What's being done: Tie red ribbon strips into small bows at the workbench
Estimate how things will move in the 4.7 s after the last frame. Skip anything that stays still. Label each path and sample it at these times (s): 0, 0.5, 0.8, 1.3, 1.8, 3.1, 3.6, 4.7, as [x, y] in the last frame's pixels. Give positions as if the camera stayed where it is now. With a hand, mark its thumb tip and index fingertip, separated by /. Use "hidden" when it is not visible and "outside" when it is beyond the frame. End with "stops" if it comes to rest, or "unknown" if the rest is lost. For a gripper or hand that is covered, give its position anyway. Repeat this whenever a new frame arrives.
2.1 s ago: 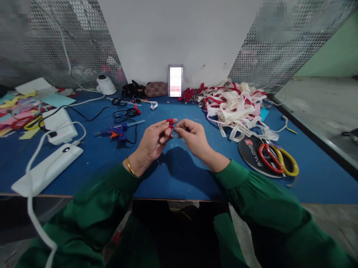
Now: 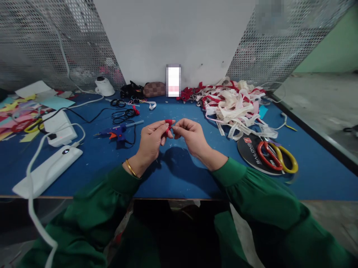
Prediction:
small red ribbon bow: [169, 125] [168, 124] [170, 123] [172, 126] hidden [170, 129] [155, 119] [172, 128]
left hand: [170, 124]/[175, 124] [168, 124]/[173, 123] [157, 113]/[174, 123] [172, 129]/[176, 127] [175, 132]/[176, 135] [172, 125]/[170, 133] [149, 109]/[157, 115] [173, 124]/[175, 130]
right hand: [172, 126]/[177, 131] [171, 127]/[176, 132] [179, 120]/[179, 122] [176, 123]/[177, 126] [173, 127]/[172, 130] [172, 132]/[170, 137] [170, 137]/[167, 140] [171, 133]/[169, 135]

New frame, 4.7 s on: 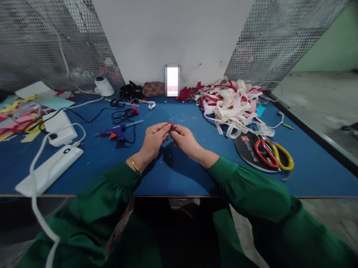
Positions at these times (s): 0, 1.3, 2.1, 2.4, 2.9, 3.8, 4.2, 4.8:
small red ribbon bow: [171, 128] [172, 126] [173, 129] [173, 133] [172, 137] [168, 140] [167, 137] [170, 131]
left hand: [172, 124]/[174, 130] [173, 127]/[176, 126] [172, 126]/[176, 128] [172, 122]/[178, 133] [173, 124]/[174, 140] [172, 122]/[171, 141] [170, 123]/[169, 137] [170, 128]/[172, 131]
right hand: [170, 133]/[168, 135] [173, 126]/[178, 131] [176, 121]/[177, 127] [174, 124]/[174, 126] [170, 130]/[177, 131] [169, 132]/[173, 132] [170, 130]/[174, 133] [175, 130]/[172, 130]

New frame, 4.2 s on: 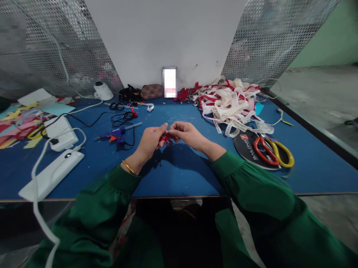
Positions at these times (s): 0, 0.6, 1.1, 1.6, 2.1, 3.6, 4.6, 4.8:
small red ribbon bow: [166, 138] [168, 131] [168, 134] [168, 133] [168, 133] hidden [171, 125] [171, 126]
left hand: [168, 123]/[168, 138] [168, 129]/[170, 131] [169, 129]/[171, 133] [169, 128]/[170, 131] [167, 124]/[171, 129] [175, 133]/[175, 126] [168, 128]/[167, 130] [167, 128]/[166, 130]

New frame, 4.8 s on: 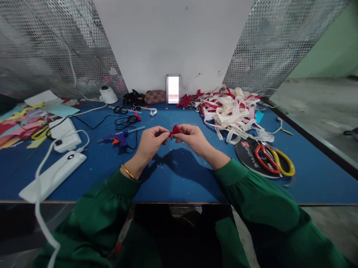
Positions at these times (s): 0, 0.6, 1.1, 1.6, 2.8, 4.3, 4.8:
small red ribbon bow: [175, 131] [173, 130] [173, 132] [173, 132] [174, 130] [181, 125] [181, 125]
left hand: [171, 133]/[170, 135] [175, 133]/[174, 138] [173, 137]/[168, 142] [172, 137]/[167, 142] [178, 134]/[174, 138] [181, 127]/[180, 130] [184, 125]/[180, 130]
right hand: [174, 136]/[174, 135] [175, 134]/[178, 138] [174, 137]/[177, 138] [177, 137]/[183, 139] [176, 134]/[179, 139] [179, 131]/[182, 136] [180, 129]/[181, 135]

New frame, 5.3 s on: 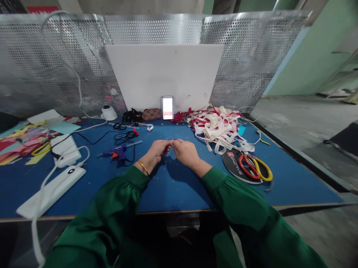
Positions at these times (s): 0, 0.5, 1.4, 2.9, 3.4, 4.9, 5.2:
left hand: [176, 141]/[171, 146] [176, 138]/[173, 143] [175, 137]/[170, 142] [175, 135]/[174, 139] [177, 136]/[174, 138] [182, 143]/[179, 144] [182, 143]/[179, 143]
right hand: [174, 146]/[173, 148] [172, 140]/[172, 148] [173, 143]/[173, 149] [175, 141]/[174, 147] [173, 141]/[174, 148] [180, 136]/[180, 139] [180, 134]/[179, 139]

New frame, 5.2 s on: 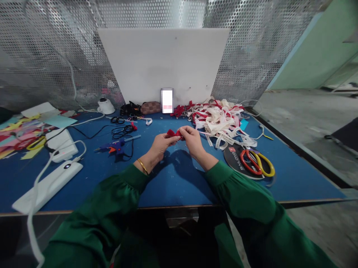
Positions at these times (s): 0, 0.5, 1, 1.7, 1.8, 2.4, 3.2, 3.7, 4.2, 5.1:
left hand: [182, 137]/[179, 138] [178, 133]/[175, 136] [177, 133]/[176, 134] [176, 136]/[176, 137] [176, 135]/[176, 137] [177, 134]/[176, 133] [178, 136]/[175, 136] [175, 130]/[173, 134] [176, 129]/[174, 135] [178, 132]/[176, 135]

